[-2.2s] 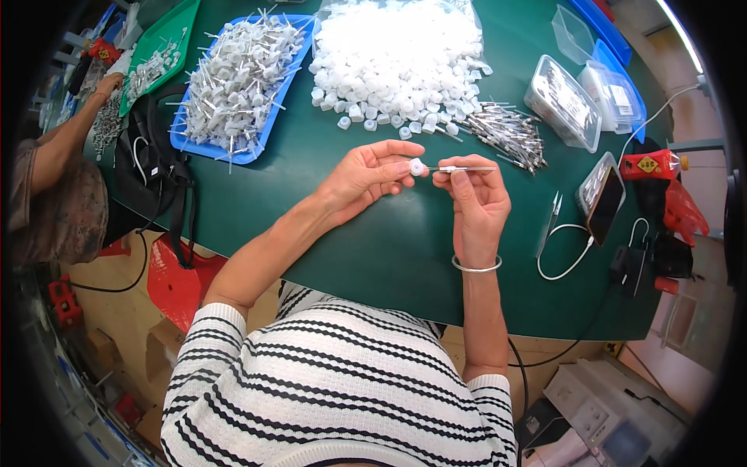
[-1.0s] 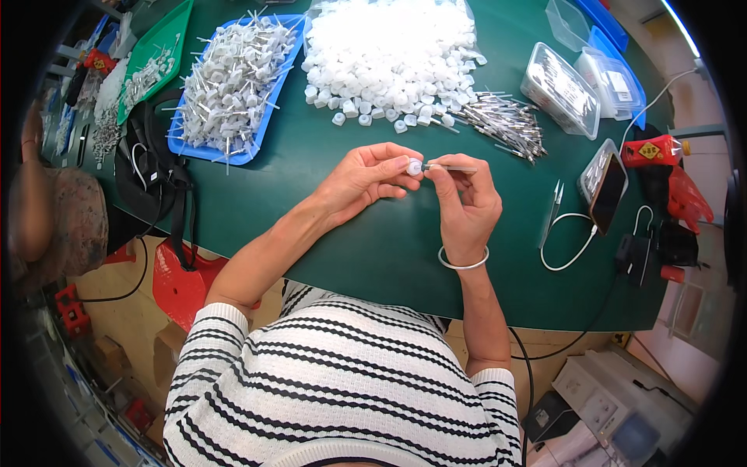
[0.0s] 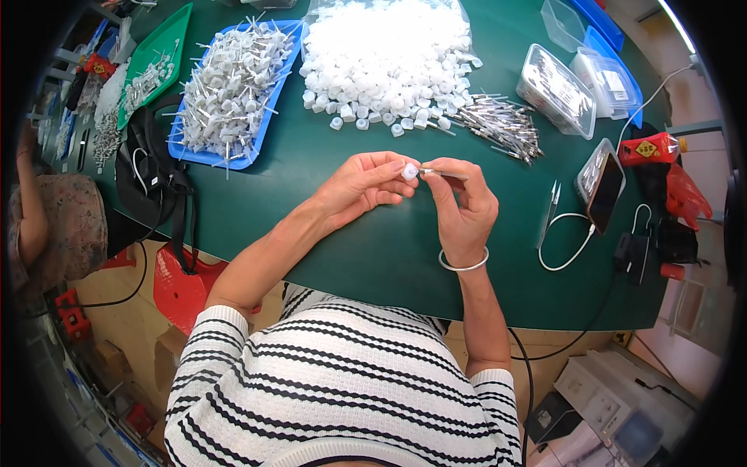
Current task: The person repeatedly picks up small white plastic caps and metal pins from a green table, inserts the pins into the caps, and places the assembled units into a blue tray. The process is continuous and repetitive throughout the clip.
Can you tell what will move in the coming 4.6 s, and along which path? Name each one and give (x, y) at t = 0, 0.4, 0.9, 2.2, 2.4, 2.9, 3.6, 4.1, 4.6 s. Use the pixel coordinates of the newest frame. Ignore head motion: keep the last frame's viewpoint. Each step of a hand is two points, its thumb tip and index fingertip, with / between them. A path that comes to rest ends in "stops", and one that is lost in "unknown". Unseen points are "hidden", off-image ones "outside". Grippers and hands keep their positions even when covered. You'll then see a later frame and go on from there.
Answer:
white plastic cap: (410, 172) (407, 172) (408, 173) (409, 175) (406, 166) (412, 172) (414, 174) (418, 191) (418, 200)
thin metal pin: (444, 173) (440, 175) (441, 176) (434, 177) (433, 179) (426, 178) (426, 180) hidden hidden
left hand: (400, 161)/(416, 167) (399, 161)/(415, 167) (399, 162)/(415, 168) (401, 164)/(413, 166) (398, 164)/(408, 154) (403, 179)/(410, 160) (406, 185)/(409, 159) (409, 200)/(414, 186) (406, 197)/(410, 187)
right hand: (429, 174)/(436, 166) (427, 177)/(434, 167) (428, 177)/(434, 167) (422, 180)/(425, 171) (423, 181)/(424, 171) (422, 179)/(427, 179) (419, 182)/(421, 182) (424, 188)/(418, 193) (423, 195)/(413, 210)

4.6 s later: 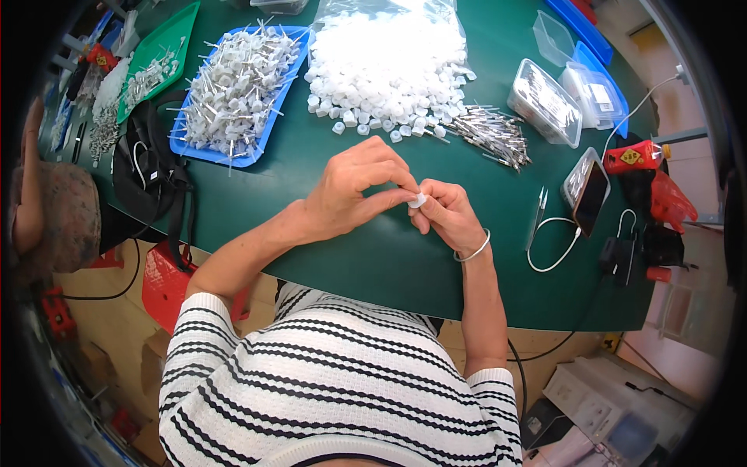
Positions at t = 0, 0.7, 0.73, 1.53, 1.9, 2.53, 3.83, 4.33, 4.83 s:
white plastic cap: (417, 201) (398, 208) (392, 196) hidden hidden hidden hidden hidden hidden
white plastic cap: (396, 137) (396, 137) (396, 137) (396, 137) (396, 135) (395, 149) (415, 174) stops
thin metal pin: hidden hidden hidden (473, 162) (485, 159) (472, 160) (453, 168) stops
left hand: (406, 197)/(411, 187) (398, 195)/(396, 196) (393, 188)/(392, 188) (309, 85)/(314, 74) (393, 144)/(394, 131) (391, 152)/(396, 144) (407, 169)/(413, 164) stops
right hand: (421, 197)/(411, 211) (417, 201)/(410, 202) (421, 195)/(414, 191) (476, 175)/(475, 173) (484, 163)/(478, 148) (470, 165)/(465, 154) (444, 171)/(450, 161) stops

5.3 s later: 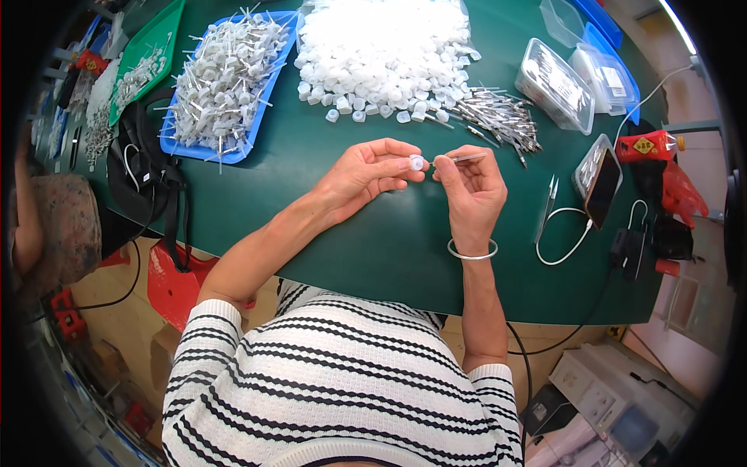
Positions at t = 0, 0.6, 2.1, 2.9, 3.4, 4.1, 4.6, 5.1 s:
thin metal pin: (460, 159) (456, 162) (450, 165) stops
right hand: (440, 159)/(450, 157) (433, 161)/(445, 160) (429, 164)/(443, 163) stops

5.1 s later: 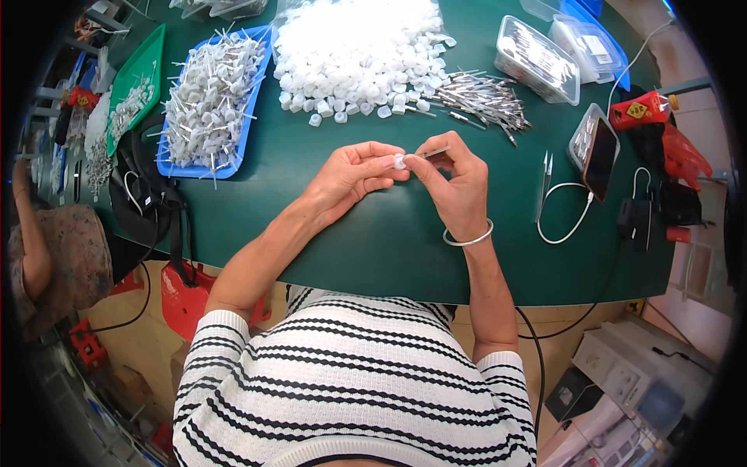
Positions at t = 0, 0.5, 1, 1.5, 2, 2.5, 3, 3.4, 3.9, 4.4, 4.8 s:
thin metal pin: (428, 153) (428, 154) (427, 154) (423, 155) (422, 157) (426, 154) (423, 155) (423, 159) stops

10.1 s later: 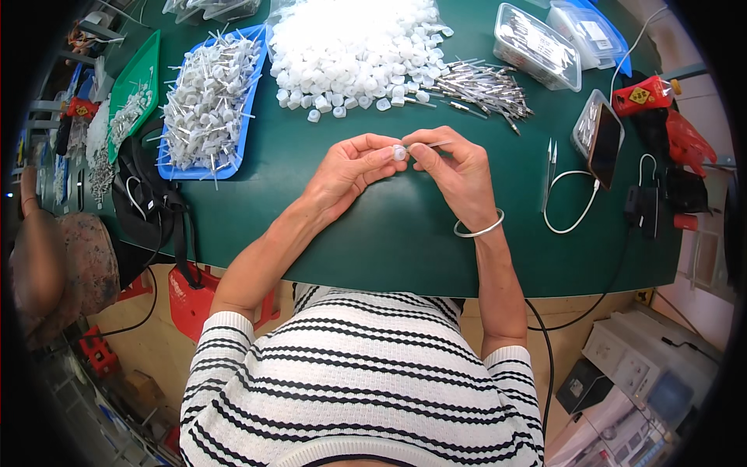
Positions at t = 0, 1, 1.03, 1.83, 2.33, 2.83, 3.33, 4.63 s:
thin metal pin: (431, 144) (431, 143) (430, 143) (430, 158) (430, 161) (426, 152) (462, 131) (464, 133)
left hand: (390, 150)/(398, 146) (392, 151)/(400, 146) (391, 151)/(399, 146) (395, 165)/(395, 127) (397, 166)/(396, 129) (390, 155)/(390, 122) (373, 146)/(378, 129) (395, 147)/(397, 143)
right hand: (413, 149)/(409, 143) (411, 146)/(410, 148) (411, 147)/(410, 148) (407, 160)/(401, 147) (407, 162)/(399, 147) (408, 160)/(408, 137) (452, 137)/(448, 128) (453, 141)/(451, 130)

